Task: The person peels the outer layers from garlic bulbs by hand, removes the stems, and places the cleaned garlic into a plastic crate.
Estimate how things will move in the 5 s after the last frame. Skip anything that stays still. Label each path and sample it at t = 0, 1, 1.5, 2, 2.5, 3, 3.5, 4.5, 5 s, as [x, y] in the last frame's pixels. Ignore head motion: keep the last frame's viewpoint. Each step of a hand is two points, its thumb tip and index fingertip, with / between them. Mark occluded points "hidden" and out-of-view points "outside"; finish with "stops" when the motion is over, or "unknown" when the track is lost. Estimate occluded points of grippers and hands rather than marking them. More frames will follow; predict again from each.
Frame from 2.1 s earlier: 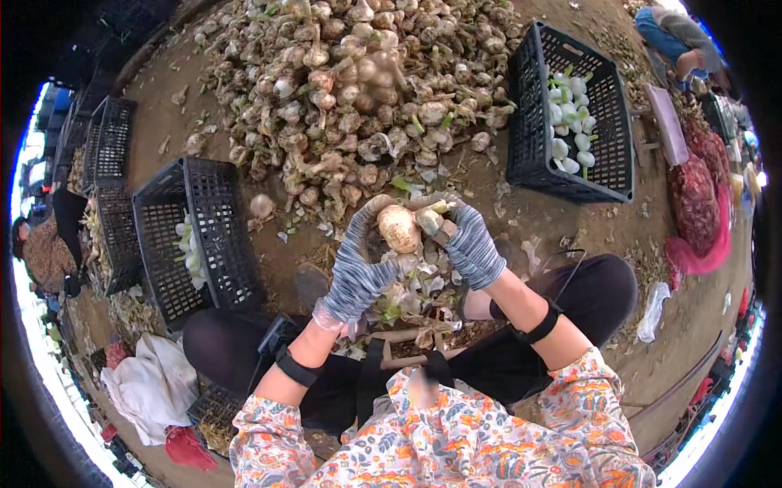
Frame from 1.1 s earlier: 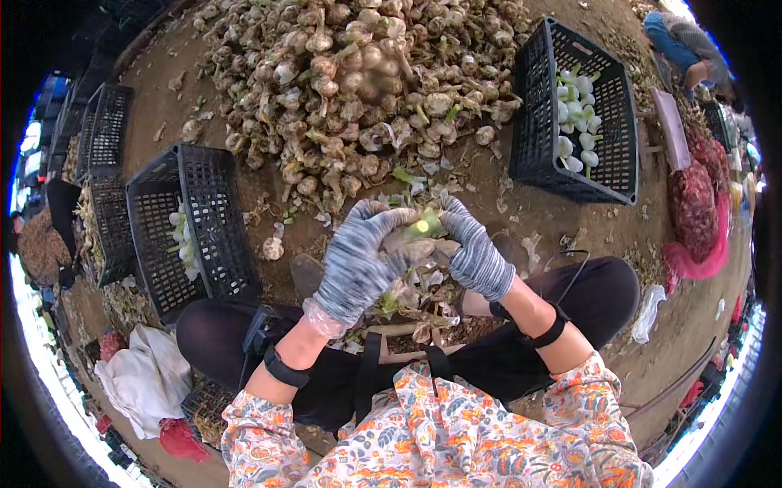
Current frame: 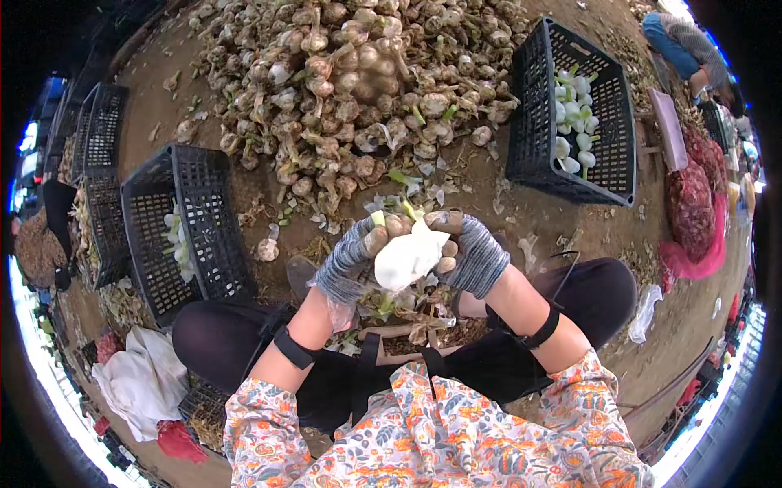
garlic bulb with green stem: [403, 260] [396, 222] [456, 204] hidden hidden hidden hidden hidden hidden
large garlic bulb with stem: [266, 249] [266, 249] [266, 249] [318, 228] [385, 203] [400, 233] [395, 227] [383, 221] [379, 229]
left hand: [379, 231]/[398, 226] [372, 218]/[382, 219] [368, 217]/[357, 213] [281, 252]/[263, 235] [386, 229]/[369, 182] [413, 272]/[387, 203] [399, 258]/[390, 203] [370, 223]/[371, 186] [354, 192]/[379, 215]
right hand: [438, 214]/[429, 221] [459, 188]/[458, 177] [468, 186]/[459, 183] [446, 229]/[442, 200] [434, 199]/[416, 209] [420, 214]/[419, 209] [429, 218]/[421, 210] [407, 234]/[411, 205] [418, 245]/[414, 234]

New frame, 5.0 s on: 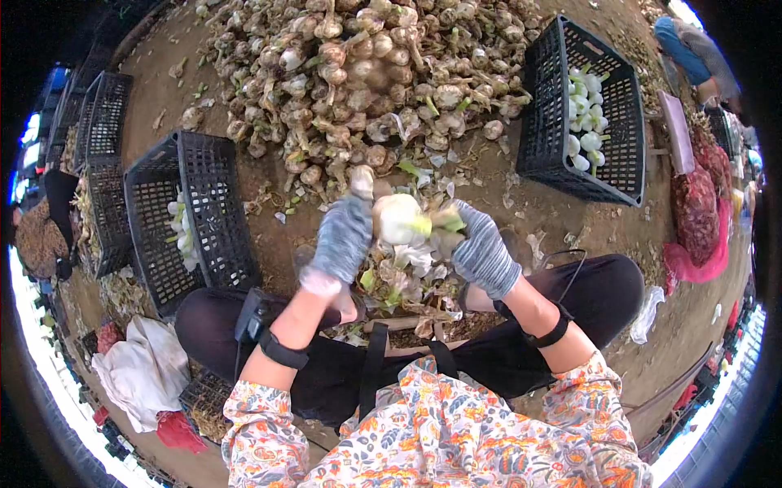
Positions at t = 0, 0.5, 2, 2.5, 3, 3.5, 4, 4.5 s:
large garlic bulb with stem: [397, 218] [421, 245] [399, 213] [402, 206] [409, 231] [412, 224] [408, 233] [401, 228]
left hand: [372, 181]/[395, 204] [415, 231]/[414, 217] [369, 200]/[384, 186] [378, 196]/[380, 191] [398, 206]/[389, 193] [408, 214]/[393, 208] [371, 203]/[385, 204] [370, 199]/[398, 206]
right hand: [436, 237]/[432, 225] [474, 200]/[458, 201] [450, 292]/[431, 277] [448, 203]/[449, 198] [428, 223]/[429, 217] [430, 234]/[436, 218] [466, 221]/[464, 208] [461, 288]/[443, 282]

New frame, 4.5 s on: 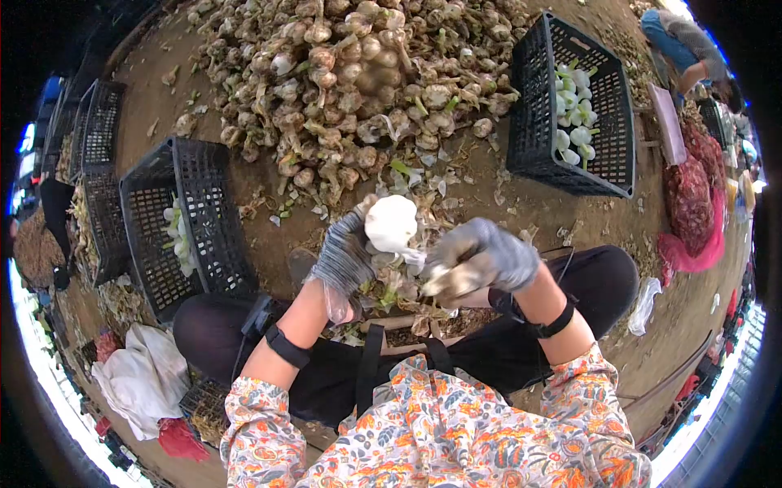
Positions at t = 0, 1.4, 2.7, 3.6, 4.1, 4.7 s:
garlic bulb with green stem: hidden [349, 170] [395, 197] [372, 190] [380, 181] [120, 211]
left hand: [361, 197]/[388, 204] [360, 201]/[333, 169] [377, 187]/[375, 182] [338, 171]/[363, 158] [350, 179]/[371, 180] [116, 237]/[131, 212]
right hand: [450, 277]/[433, 273] [352, 151]/[359, 144] [429, 210]/[421, 182] [417, 266]/[405, 234] [454, 204]/[448, 197] [412, 213]/[416, 202]

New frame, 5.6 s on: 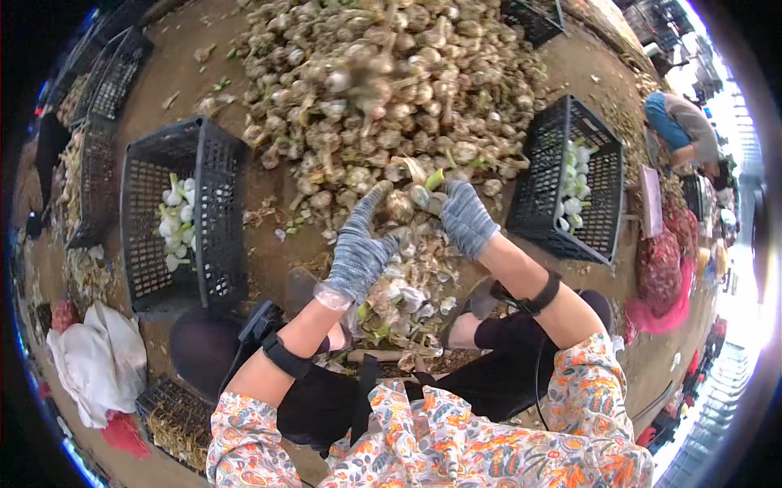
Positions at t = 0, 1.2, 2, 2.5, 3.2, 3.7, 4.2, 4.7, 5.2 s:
garlic bulb with green stem: [397, 206] [462, 259] [417, 214] [130, 193] hidden hidden hidden hidden hidden
garlic bulb with long stem: hidden hidden hidden hidden [386, 226] [448, 258] [456, 257] [452, 245] [422, 255]
left hand: [404, 232]/[385, 189] [463, 245]/[451, 222] [389, 203]/[397, 202] [127, 214]/[143, 193] [397, 256]/[372, 221] [459, 283]/[449, 234] [463, 283]/[453, 230] [458, 260]/[451, 224] [410, 215]/[422, 231]
right hand: [415, 193]/[423, 196] [482, 252]/[470, 230] [473, 293]/[462, 270] [430, 256]/[432, 245] [398, 221]/[391, 211] [466, 244]/[465, 239] [473, 251]/[475, 235] [475, 257]/[471, 244] [443, 275]/[443, 261]

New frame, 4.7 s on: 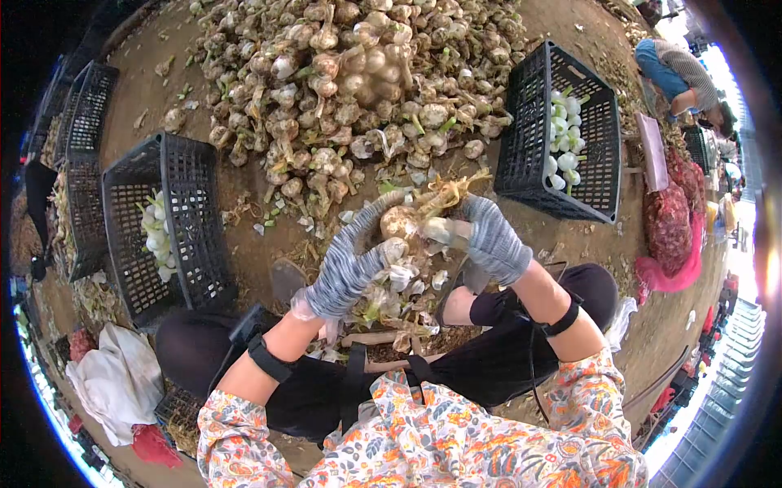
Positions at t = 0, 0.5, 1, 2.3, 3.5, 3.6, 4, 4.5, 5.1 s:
garlic bulb with long stem: [401, 226] [375, 239] [386, 220] [403, 240] [400, 223] [403, 224] [390, 208] [399, 210] [429, 240]
left hand: [401, 245]/[400, 200] [358, 196]/[378, 210] [366, 203]/[372, 192] [399, 223]/[402, 210] [392, 220]/[392, 207] [391, 218]/[392, 206] [368, 202]/[380, 196] [375, 214]/[379, 212] [359, 208]/[362, 206]
right hand: [431, 236]/[428, 221] [398, 259]/[398, 243] [407, 245]/[406, 229] [436, 241]/[421, 221] [430, 222]/[432, 197] [441, 213]/[439, 196] [501, 220]/[491, 218] [438, 217]/[434, 204] [431, 223]/[422, 215]

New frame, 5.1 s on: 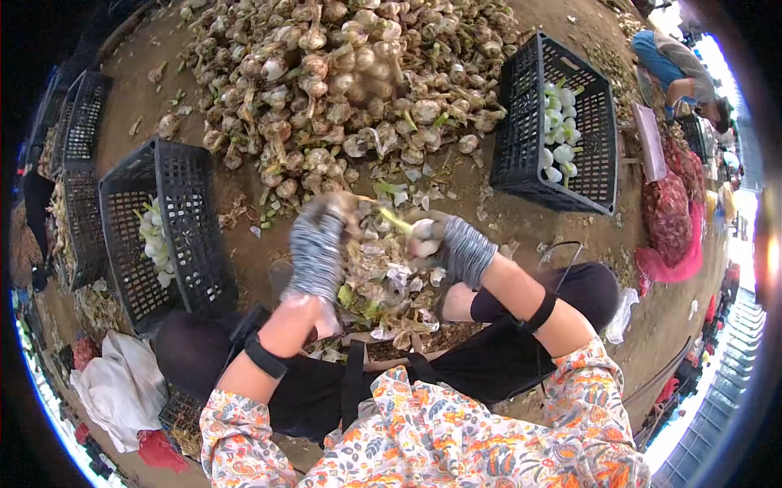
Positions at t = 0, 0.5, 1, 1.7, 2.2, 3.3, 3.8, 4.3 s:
garlic bulb with green stem: hidden hidden [385, 153] [392, 205] [375, 206] [407, 207] [379, 201] [380, 201]
left hand: [350, 207]/[354, 205] [386, 289]/[376, 276] [379, 210]/[349, 161] [412, 234]/[381, 173] [363, 200]/[372, 179] [382, 220]/[385, 200] [348, 199]/[372, 187] [356, 200]/[366, 192]
right hand: [424, 219]/[415, 211] [444, 135]/[447, 126] [428, 134]/[422, 136] [414, 199]/[410, 185] [413, 213]/[408, 197] [461, 177]/[439, 188] [429, 266]/[434, 233] [418, 212]/[428, 179]

